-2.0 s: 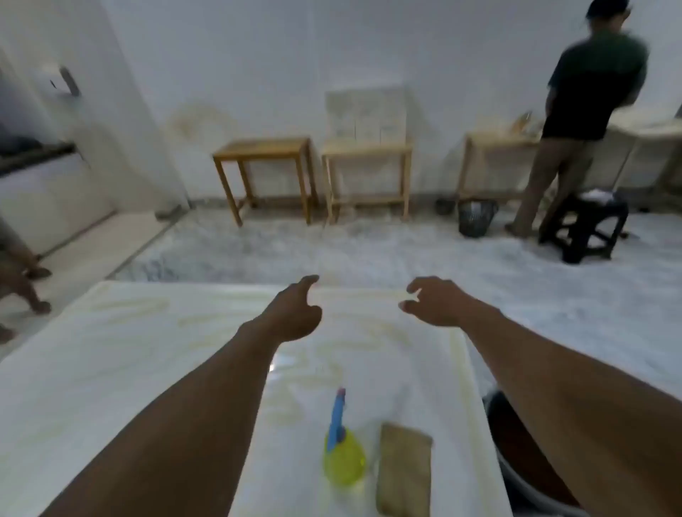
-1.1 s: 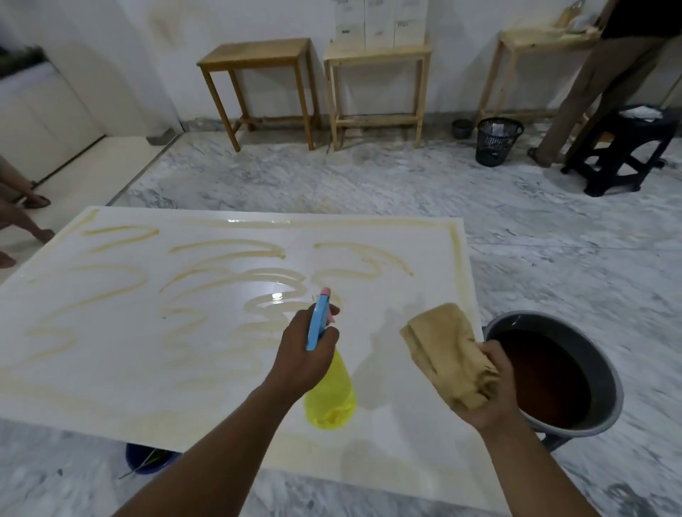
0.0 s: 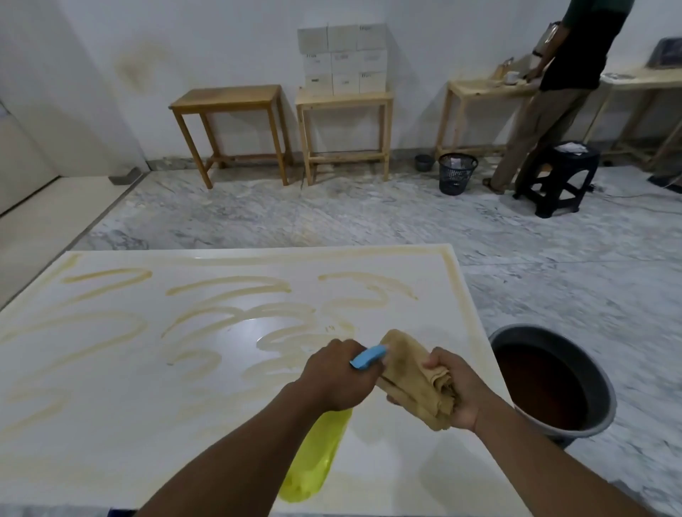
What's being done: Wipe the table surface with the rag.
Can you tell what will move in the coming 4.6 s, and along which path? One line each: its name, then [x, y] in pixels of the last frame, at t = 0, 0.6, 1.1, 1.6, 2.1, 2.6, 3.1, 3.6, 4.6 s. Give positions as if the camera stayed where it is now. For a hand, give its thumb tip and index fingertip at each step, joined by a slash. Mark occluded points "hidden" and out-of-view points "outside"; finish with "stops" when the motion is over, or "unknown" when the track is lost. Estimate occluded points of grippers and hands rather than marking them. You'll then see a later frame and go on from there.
yellow spray bottle with blue trigger: [320, 439] [339, 302] [305, 345] [239, 425] [287, 288] [260, 318] [117, 504] [228, 310] outside
folded tan rag: [416, 379] [401, 262] [368, 322] [336, 397] [359, 257] [331, 280] [225, 420] [323, 248] [179, 449]
left hand: [386, 355]/[363, 377] [350, 278]/[346, 295] [323, 305]/[318, 324] [280, 342]/[279, 358] [301, 271]/[303, 281] [279, 293]/[279, 305] [182, 400]/[186, 413] [248, 285]/[250, 295] [89, 441]/[90, 438]
right hand: [420, 365]/[393, 367] [400, 278]/[392, 269] [369, 340]/[357, 330] [359, 396]/[342, 395] [369, 269]/[366, 262] [340, 299]/[336, 284] [248, 420]/[242, 409] [335, 246]/[332, 240] [196, 448]/[188, 433]

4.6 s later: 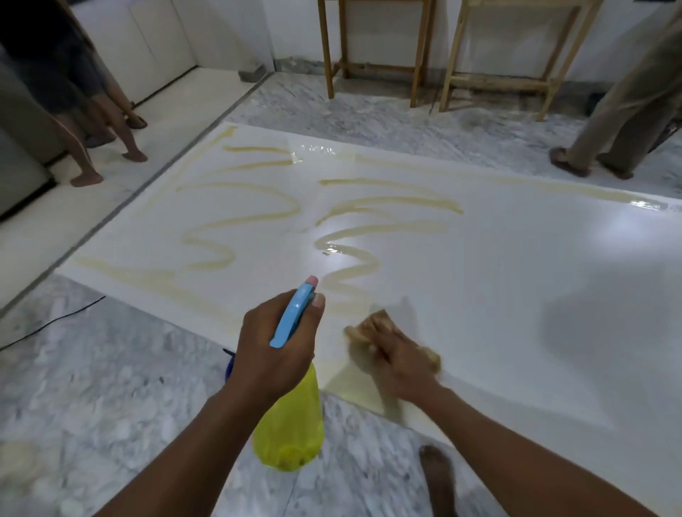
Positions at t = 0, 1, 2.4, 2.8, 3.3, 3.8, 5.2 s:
yellow spray bottle with blue trigger: [290, 413] [368, 238] [304, 212] [257, 236] [122, 341] [242, 203] [120, 256]
folded tan rag: [384, 339] [457, 191] [421, 180] [367, 229] [296, 306] [387, 140] [303, 246]
left hand: [324, 296]/[336, 292] [388, 177]/[381, 199] [324, 151]/[323, 177] [286, 173]/[292, 177] [180, 241]/[180, 233] [266, 138]/[271, 164] [173, 178]/[170, 174]
right hand: [374, 343]/[360, 326] [449, 200]/[442, 188] [411, 186]/[406, 178] [359, 239]/[350, 228] [309, 294]/[301, 291] [381, 135]/[378, 134] [305, 238]/[303, 233]

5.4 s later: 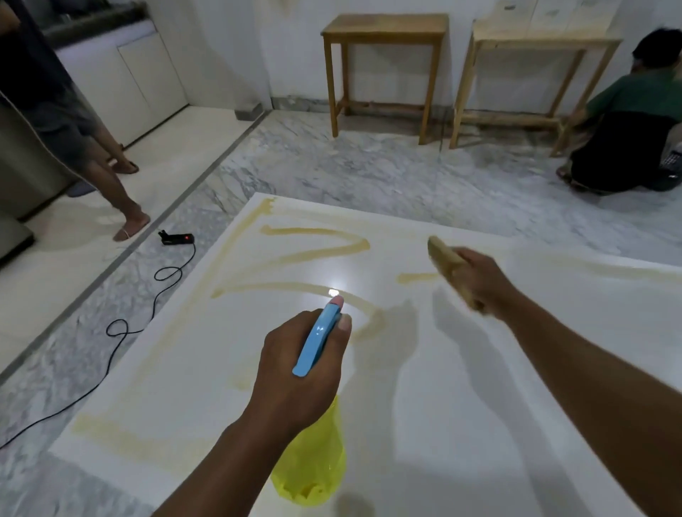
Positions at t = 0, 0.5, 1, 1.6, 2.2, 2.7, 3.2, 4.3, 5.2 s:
yellow spray bottle with blue trigger: [311, 448] [292, 401] outside [146, 495] [202, 375] outside outside [91, 453] [117, 363]
folded tan rag: [453, 272] [412, 271] [332, 475] [373, 320] [363, 251] [303, 427] [302, 376] [296, 348] [299, 229]
left hand: [344, 315]/[340, 336] [315, 303]/[309, 323] outside [197, 349]/[215, 367] [231, 286]/[237, 302] [50, 464]/[90, 459] [77, 404]/[105, 415] [135, 329]/[158, 344] [158, 266]/[163, 288]
right hand: [443, 262]/[437, 259] [409, 282]/[393, 271] [325, 501]/[299, 475] [372, 316]/[370, 300] [361, 267]/[348, 253] [298, 461]/[274, 432] [309, 373]/[305, 353] [293, 368]/[274, 348] [299, 228]/[291, 225]

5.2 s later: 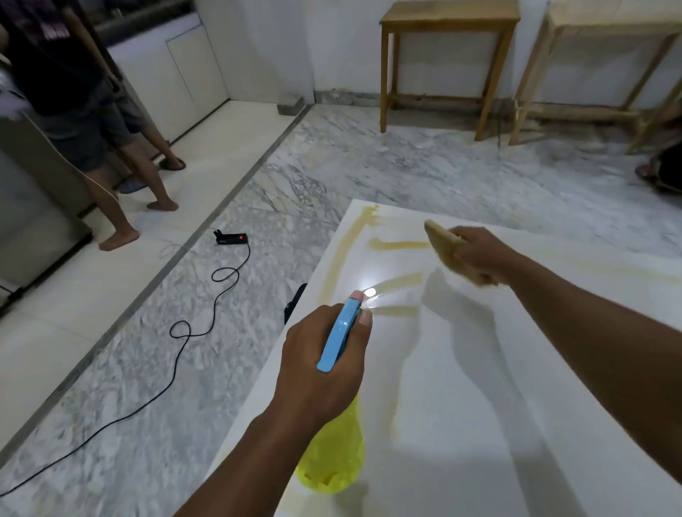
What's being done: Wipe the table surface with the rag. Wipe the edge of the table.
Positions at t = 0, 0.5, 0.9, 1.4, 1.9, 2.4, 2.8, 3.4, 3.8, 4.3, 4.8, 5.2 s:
yellow spray bottle with blue trigger: [332, 439] [333, 418] outside outside [226, 373] [229, 384] outside [102, 510] [158, 384] outside [28, 463] [112, 390]
folded tan rag: [452, 252] [424, 266] [415, 424] [406, 469] [391, 212] [383, 282] [354, 425] [364, 357] [367, 289] [297, 410] [265, 445] [305, 339]
left hand: [363, 312]/[355, 335] [361, 314]/[354, 333] [300, 478]/[298, 472] outside [273, 273]/[273, 294] [274, 293]/[278, 305] [166, 453]/[183, 446] [168, 370]/[180, 386] [213, 289]/[221, 301] [93, 396]/[101, 413] [134, 378]/[152, 388] [237, 346]/[184, 350]
right hand: [454, 250]/[441, 246] [429, 283]/[408, 271] [417, 453]/[388, 426] [414, 457]/[396, 442] [404, 226]/[390, 212] [388, 304]/[365, 288] [357, 460]/[327, 426] [373, 358]/[366, 335] [351, 305]/[350, 288] [310, 443]/[299, 417] [306, 439]/[281, 402] [339, 302]/[307, 300]

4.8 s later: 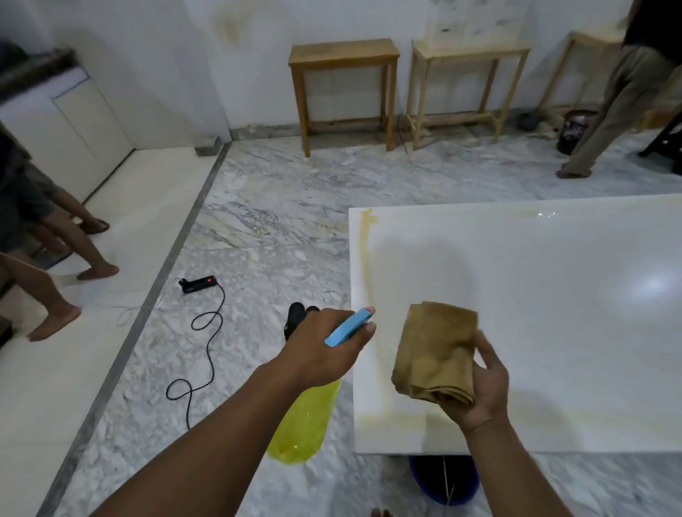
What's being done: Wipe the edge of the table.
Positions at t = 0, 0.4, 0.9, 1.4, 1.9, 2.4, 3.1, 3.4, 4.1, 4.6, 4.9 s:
yellow spray bottle with blue trigger: [305, 411] [326, 352] [307, 264] [282, 225] [290, 244] [268, 350] [238, 437] [231, 364] [250, 262] [259, 307] [256, 381]
folded tan rag: [437, 351] [431, 280] [403, 266] [360, 215] [358, 225] [366, 348] [363, 461] [326, 332] [353, 219] [354, 263] [360, 335]
left hand: [371, 319]/[354, 340] [401, 293]/[369, 306] [358, 220]/[342, 233] [320, 195]/[311, 206] [330, 216]/[319, 225] [323, 304]/[312, 316] [313, 392]/[301, 402] [303, 331]/[276, 336] [288, 235]/[283, 248] [304, 272]/[291, 284] [310, 335]/[291, 346]
right hand: [469, 328]/[431, 325] [451, 247]/[418, 259] [396, 248]/[399, 256] [353, 203]/[366, 197] [348, 229]/[356, 217] [349, 354]/[360, 328] [402, 450]/[378, 432] [351, 312]/[324, 313] [334, 227]/[342, 215] [344, 278]/[343, 254] [347, 353]/[345, 322]

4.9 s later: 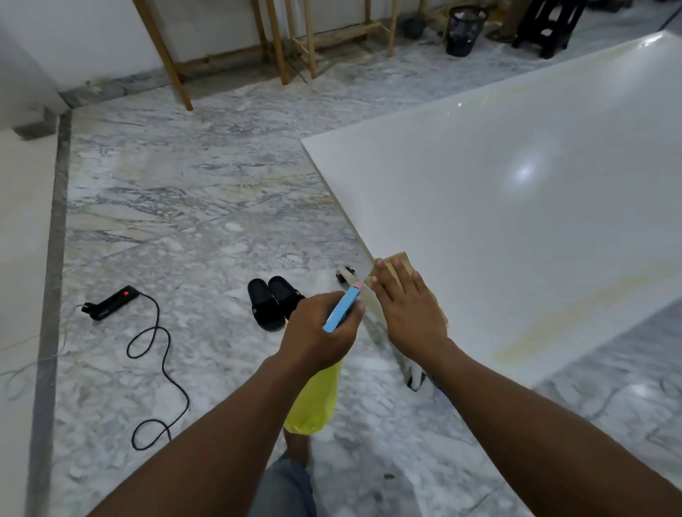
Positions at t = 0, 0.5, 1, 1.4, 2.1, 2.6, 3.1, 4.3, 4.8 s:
yellow spray bottle with blue trigger: [314, 393] outside [401, 499] [416, 394] outside outside outside outside outside
folded tan rag: [401, 280] [527, 476] [531, 344] [498, 259] [428, 362] [513, 402] [503, 384] [669, 287] outside
left hand: [359, 302]/[341, 326] [468, 436]/[450, 477] [491, 371]/[454, 399] [475, 284]/[453, 311] [544, 439]/[543, 467] outside [645, 413]/[646, 434] outside outside
right hand: [392, 308]/[375, 272] [530, 476]/[516, 436] [574, 281]/[507, 308] [503, 210]/[467, 246] [465, 354]/[419, 363] [532, 425]/[458, 413] [530, 409]/[473, 409] outside/[658, 304] outside

